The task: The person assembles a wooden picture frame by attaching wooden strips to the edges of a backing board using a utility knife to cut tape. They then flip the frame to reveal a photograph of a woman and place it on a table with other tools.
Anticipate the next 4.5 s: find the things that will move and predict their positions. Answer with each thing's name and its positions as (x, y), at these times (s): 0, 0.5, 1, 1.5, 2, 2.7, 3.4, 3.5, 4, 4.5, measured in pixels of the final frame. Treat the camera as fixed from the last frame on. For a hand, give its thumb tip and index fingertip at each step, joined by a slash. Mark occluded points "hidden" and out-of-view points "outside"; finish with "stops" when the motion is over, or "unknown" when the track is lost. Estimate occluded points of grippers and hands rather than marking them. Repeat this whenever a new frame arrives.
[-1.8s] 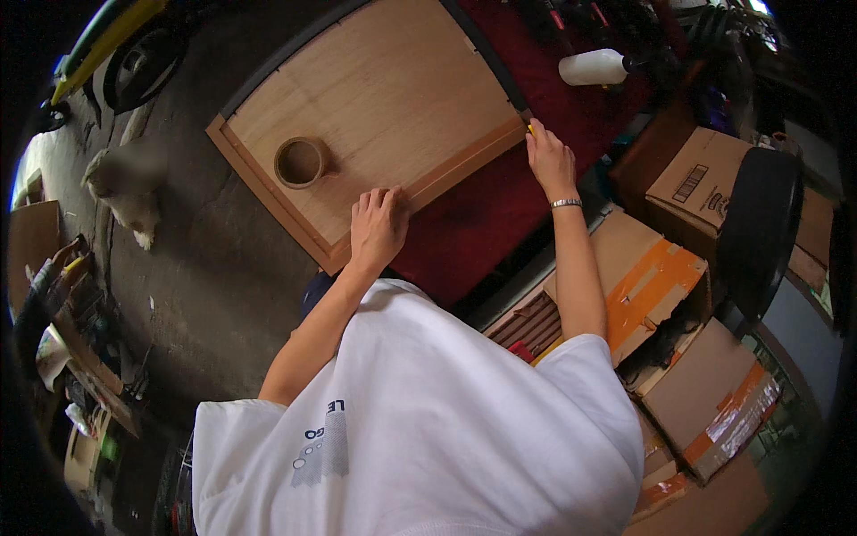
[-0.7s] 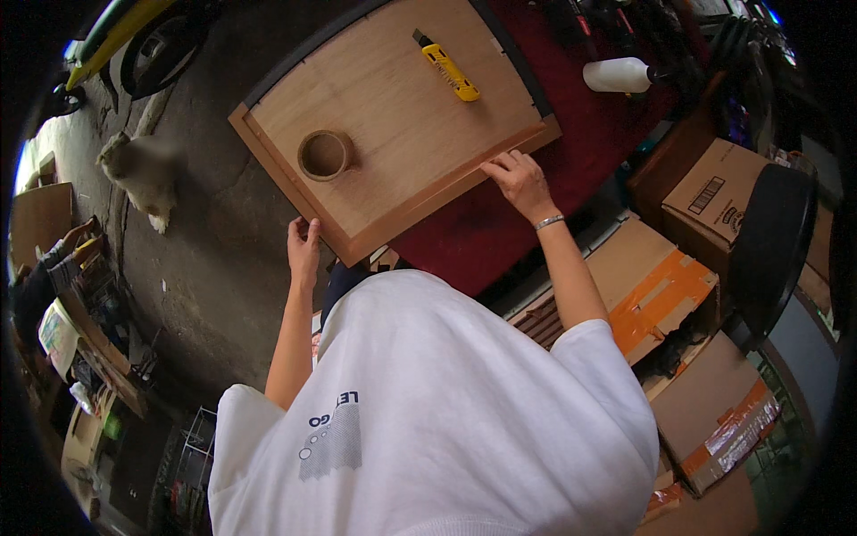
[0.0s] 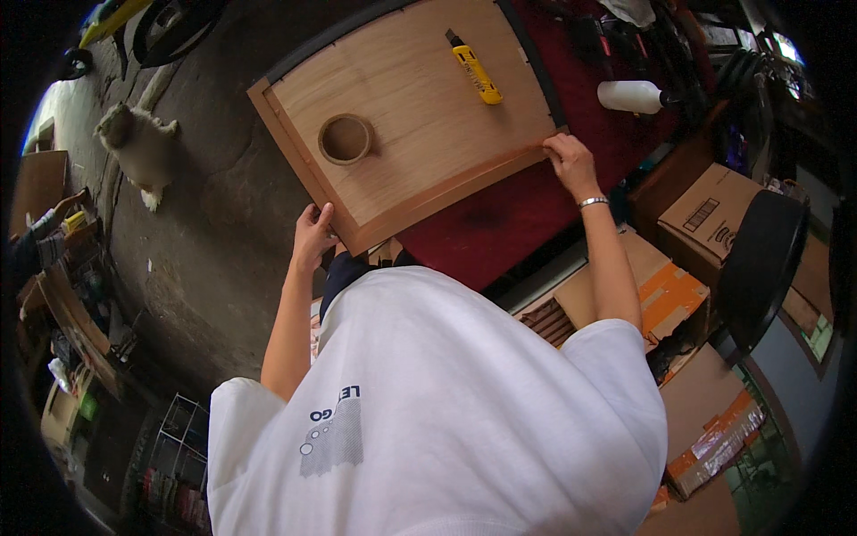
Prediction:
left hand: (331, 202)/(325, 203) (336, 198)/(331, 198) (342, 199)/(328, 193) (334, 205)/(307, 197) (441, 195)/(443, 159) (449, 181)/(457, 139) (516, 142)/(521, 101) (526, 138)/(531, 95) (546, 127)/(556, 76) (448, 183)/(491, 129)
right hand: (546, 149)/(546, 145) (419, 212)/(420, 212) (380, 240)/(383, 232) (519, 164)/(530, 150) (538, 147)/(548, 131) (558, 135)/(565, 131) stops

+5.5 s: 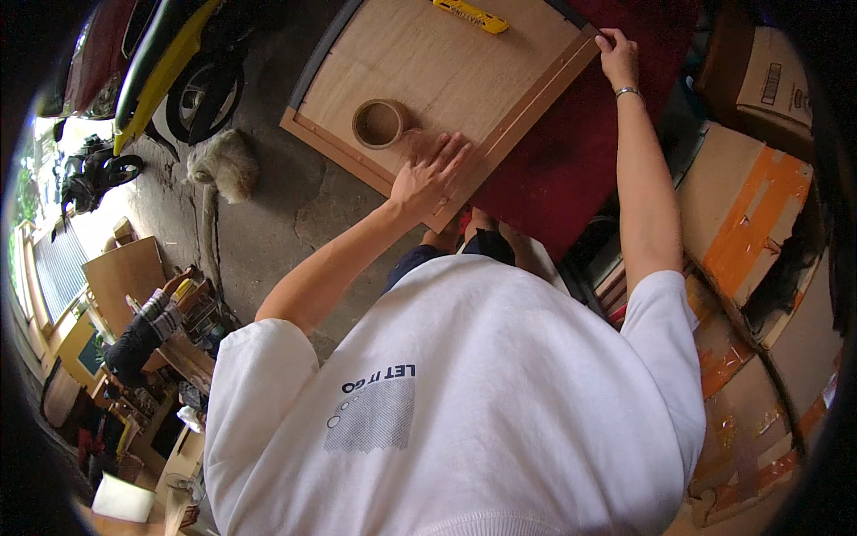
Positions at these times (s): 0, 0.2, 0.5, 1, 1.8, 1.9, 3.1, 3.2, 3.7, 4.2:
wooden picture frame with backing board: (435, 74) (435, 74) (435, 74) (435, 74) (438, 77) (437, 73) (464, 75) (462, 85) stops
roll of brown tape: (380, 123) (380, 123) (380, 123) (380, 123) (380, 123) (380, 123) (380, 123) (380, 123) (405, 110) (459, 178)
left hand: (446, 200)/(469, 144) (434, 205)/(461, 145) (433, 210)/(450, 139) (436, 207)/(451, 139) (414, 186)/(389, 170) (384, 184)/(379, 185) (338, 46)/(345, 27) (357, 43)/(370, 24) (368, 104)/(375, 113) (466, 134)/(464, 124)
right hand: (596, 35)/(601, 29) (596, 35)/(608, 29) (569, 49)/(619, 60) (467, 165)/(533, 150) (565, 23)/(601, 16) (547, 19)/(579, 8) (541, 174)/(558, 190) (533, 148)/(555, 157) (383, 145)/(415, 102) (428, 203)/(464, 189)

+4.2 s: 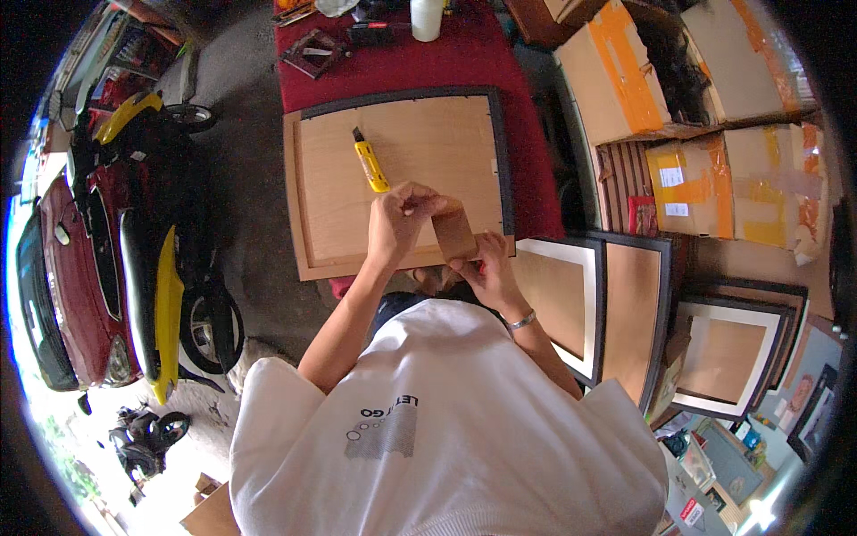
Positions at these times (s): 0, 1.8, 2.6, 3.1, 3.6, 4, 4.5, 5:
roll of brown tape: (457, 239) (501, 282) (493, 315) (488, 314) (487, 315) (484, 297) (494, 274) (475, 279)
left hand: (440, 202)/(433, 198) (471, 83)/(451, 65) (488, 96)/(491, 81) (488, 96)/(490, 80) (485, 94)/(489, 80) (484, 122)/(488, 98) (473, 282)/(477, 282) (447, 260)/(455, 268)
right hand: (452, 266)/(466, 239) (509, 274)/(509, 277) (497, 300)/(499, 308) (494, 296)/(496, 306) (494, 297)/(496, 309) (497, 286)/(499, 286) (499, 257)/(511, 261) (481, 196)/(501, 198)

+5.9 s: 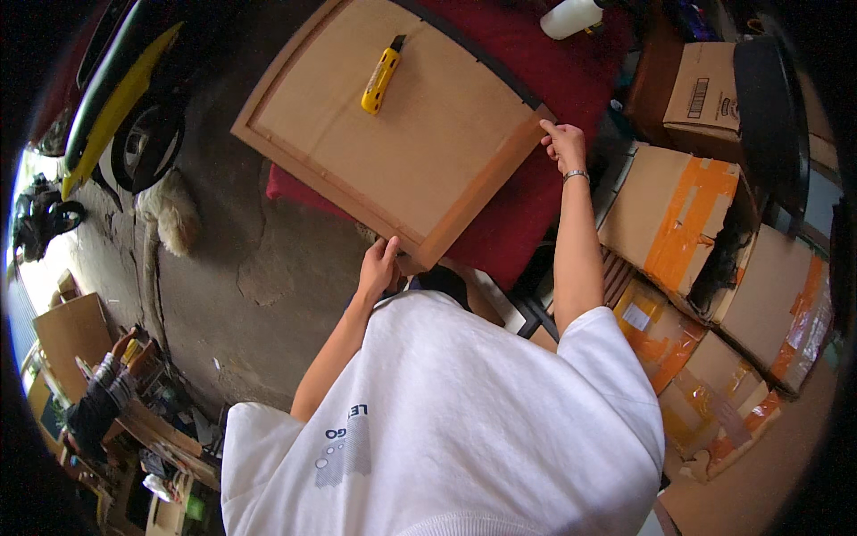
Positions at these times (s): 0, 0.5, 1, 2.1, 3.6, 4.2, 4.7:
roll of brown tape: (404, 269) (411, 263) hidden (407, 261) (386, 268) (348, 156) (351, 158)
yellow utility knife: (382, 76) (382, 76) (383, 72) (414, 267) hidden (539, 169) (541, 126)
left hand: (395, 237)/(398, 247) (407, 237)/(411, 234) (414, 249)/(396, 236) (405, 259)/(393, 235) (404, 275)/(415, 248) (366, 189)/(373, 145) (454, 213)/(448, 199)
right hand: (541, 121)/(547, 132) (426, 256)/(437, 270) (377, 65)/(411, 48) (421, 268)/(415, 245) (431, 257)/(425, 233) (534, 168)/(538, 145) (541, 133)/(538, 114)

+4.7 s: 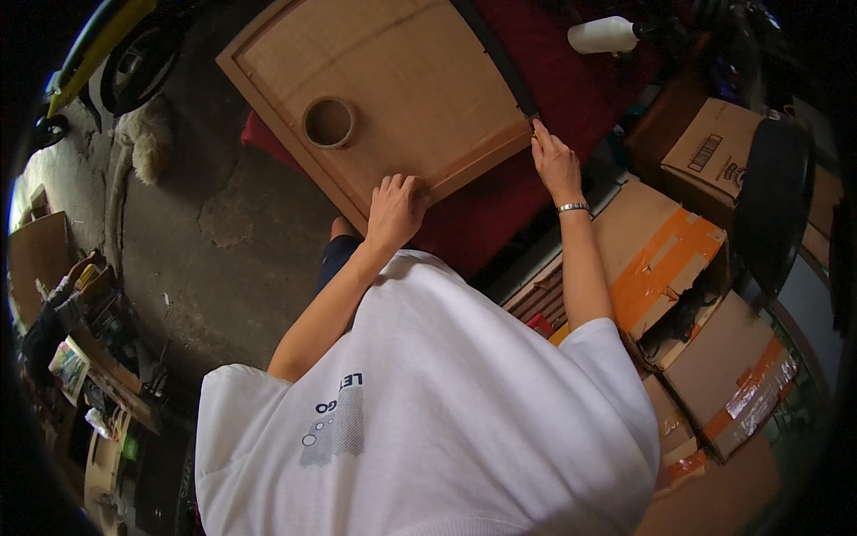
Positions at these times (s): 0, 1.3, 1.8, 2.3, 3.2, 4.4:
yellow utility knife: (536, 133) (563, 109) stops
left hand: (423, 200)/(420, 184) (406, 170)/(407, 164) (405, 168)/(410, 160) (405, 168)/(412, 161) (402, 171)/(412, 164) (459, 160)/(458, 118)
right hand: (534, 139)/(536, 120) (520, 144)/(521, 138) (417, 211)/(417, 211) (412, 221)/(417, 207) (457, 197)/(458, 176) (535, 132)/(538, 124)

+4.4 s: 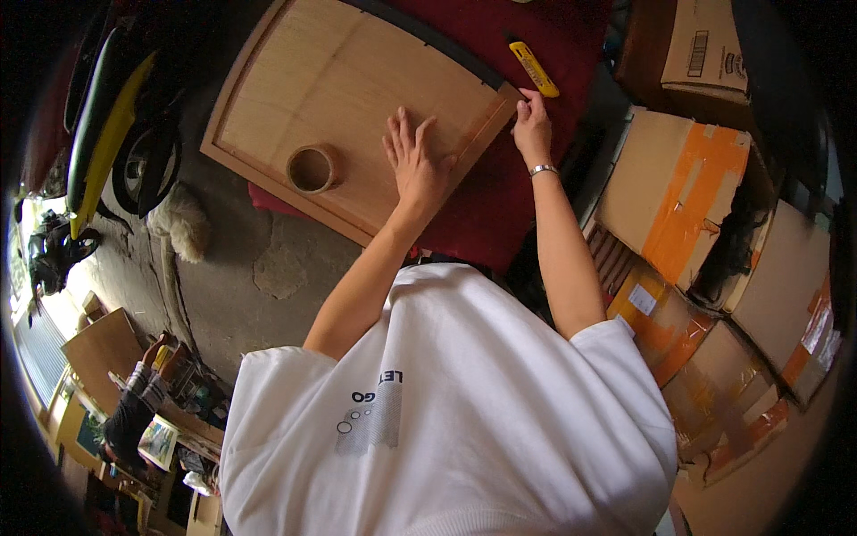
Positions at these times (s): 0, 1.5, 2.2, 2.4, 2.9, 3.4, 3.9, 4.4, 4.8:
wooden picture frame with backing board: (359, 121) (359, 121) (359, 121) (359, 121) (359, 121) (359, 121) (343, 116) (317, 128) (336, 144)
left hand: (452, 157)/(432, 117) (413, 211)/(428, 151) (391, 236)/(387, 161) (394, 235)/(380, 166) (394, 228)/(383, 168) (392, 237)/(383, 168) (372, 236)/(347, 213) (285, 231)/(297, 230) (245, 212)/(253, 211)
right hand: (518, 100)/(519, 91) (517, 96)/(519, 86) (449, 149)/(495, 143) (410, 211)/(444, 206) (409, 214)/(442, 209) (459, 137)/(493, 146) (478, 79)/(523, 65) (425, 84)/(450, 97) (445, 199)/(456, 209)

